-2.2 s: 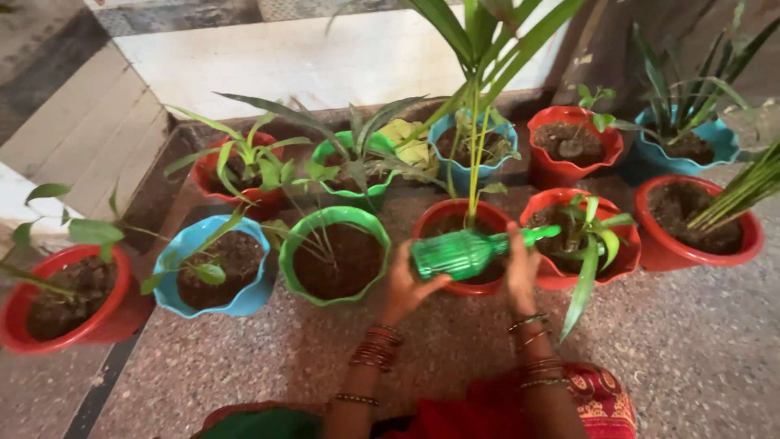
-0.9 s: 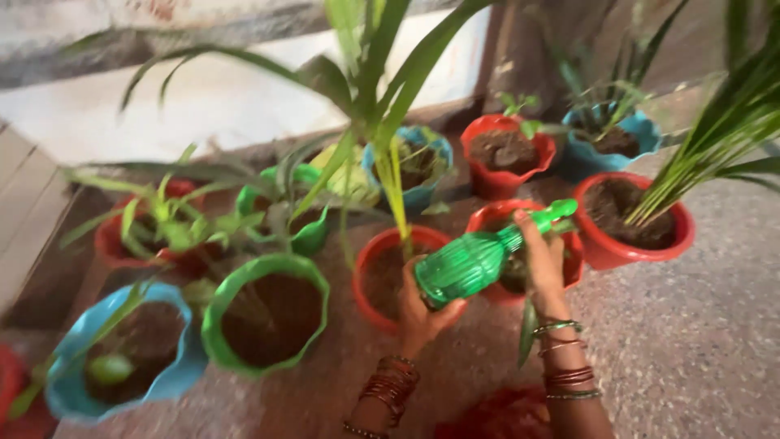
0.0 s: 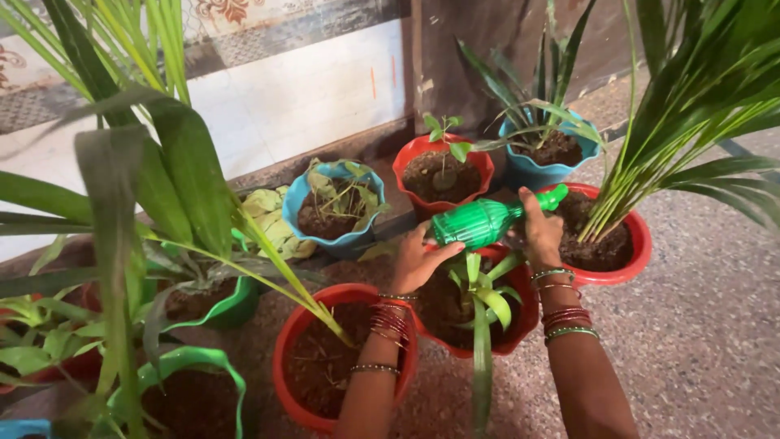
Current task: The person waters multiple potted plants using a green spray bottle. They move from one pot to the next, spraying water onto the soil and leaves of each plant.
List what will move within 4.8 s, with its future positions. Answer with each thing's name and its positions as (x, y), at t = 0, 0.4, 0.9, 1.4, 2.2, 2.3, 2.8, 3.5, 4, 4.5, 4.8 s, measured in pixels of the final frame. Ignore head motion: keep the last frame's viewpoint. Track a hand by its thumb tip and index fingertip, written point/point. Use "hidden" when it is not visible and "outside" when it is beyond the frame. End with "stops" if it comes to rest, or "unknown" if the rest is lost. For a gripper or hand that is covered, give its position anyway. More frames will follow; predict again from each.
green spray bottle: (487, 221) (493, 217) (507, 180) (503, 187) (506, 191) (507, 193) (424, 214) (411, 228) (403, 231) stops
left hand: (460, 246)/(446, 222) (465, 247)/(449, 220) (498, 214)/(462, 185) (499, 217)/(459, 187) (502, 221)/(461, 187) (501, 227)/(463, 190) (414, 249)/(384, 230) (409, 267)/(355, 239) (402, 260)/(354, 241) stops
right hand: (523, 189)/(521, 214) (528, 184)/(525, 199) (540, 141)/(531, 161) (530, 149)/(518, 158) (533, 148)/(519, 162) (535, 151)/(526, 159) (444, 176)/(442, 181) (434, 179)/(426, 189) (427, 183)/(421, 198) stops

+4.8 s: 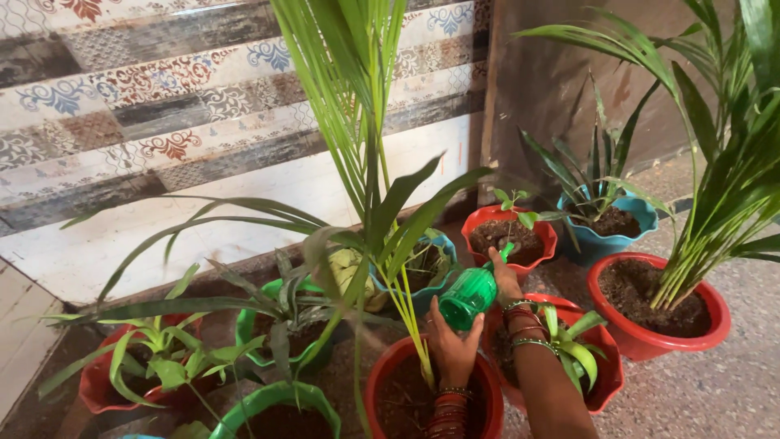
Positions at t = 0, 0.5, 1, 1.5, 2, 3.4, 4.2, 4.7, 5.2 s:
green spray bottle: (473, 291) (457, 322) (451, 319) (450, 323) (450, 325) (367, 415) (367, 415) (369, 417) (346, 423)
left hand: (482, 316)/(434, 295) (492, 365)/(440, 341) (484, 360)/(433, 332) (483, 362)/(432, 331) (481, 365)/(430, 334) (318, 420)/(318, 401) (316, 423)/(318, 403) (317, 428)/(317, 405) outside/(279, 412)
right hand: (491, 245)/(483, 263) (446, 272)/(431, 285) (443, 275)/(431, 289) (438, 276)/(430, 293) (435, 277)/(429, 294) (408, 380)/(410, 375) (407, 382)/(414, 379) (408, 385)/(416, 379) (388, 389)/(394, 376)

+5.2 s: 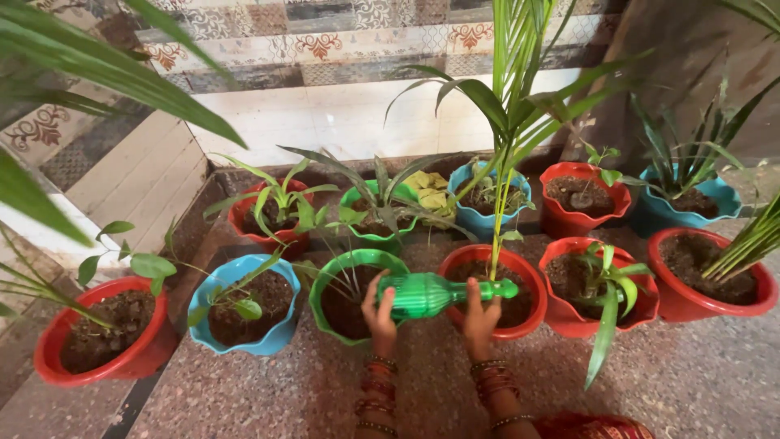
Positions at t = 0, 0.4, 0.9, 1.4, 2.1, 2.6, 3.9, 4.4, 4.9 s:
green spray bottle: (435, 294) (401, 270) (409, 264) (410, 268) (439, 312) (426, 335) (433, 292) (432, 294) (438, 300)
left hand: (388, 288)/(387, 271) (401, 284)/(366, 273) (427, 283)/(386, 263) (426, 284)/(385, 266) (424, 308)/(405, 298) (370, 299)/(393, 289) (391, 280)/(395, 281) (390, 283)/(391, 283) (393, 291)/(391, 289)
right hand: (473, 280)/(477, 275) (422, 232)/(415, 241) (413, 223)/(407, 240) (412, 223)/(408, 242) (412, 269)/(403, 266) (418, 294)/(398, 284) (465, 305)/(472, 275) (465, 307)/(470, 278) (469, 314)/(475, 281)

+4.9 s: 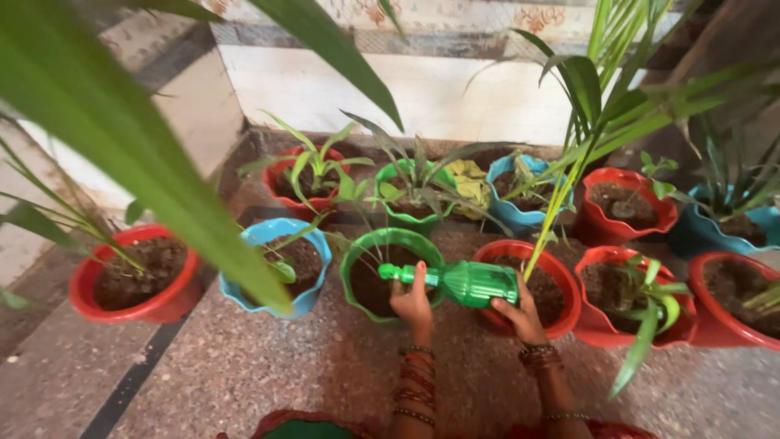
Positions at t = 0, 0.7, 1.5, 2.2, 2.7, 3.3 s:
green spray bottle: (463, 282) (359, 270) (363, 265) (243, 272) (219, 275) (226, 269)
left hand: (420, 267)/(416, 265) (311, 257)/(317, 262) (318, 255)/(330, 260) (191, 247)/(182, 242) (170, 252)/(181, 249) (192, 261)/(180, 247)
right hand: (494, 300)/(502, 268) (384, 283)/(397, 252) (391, 279)/(402, 250) (272, 311)/(291, 249) (236, 299)/(256, 252) (234, 295)/(250, 266)

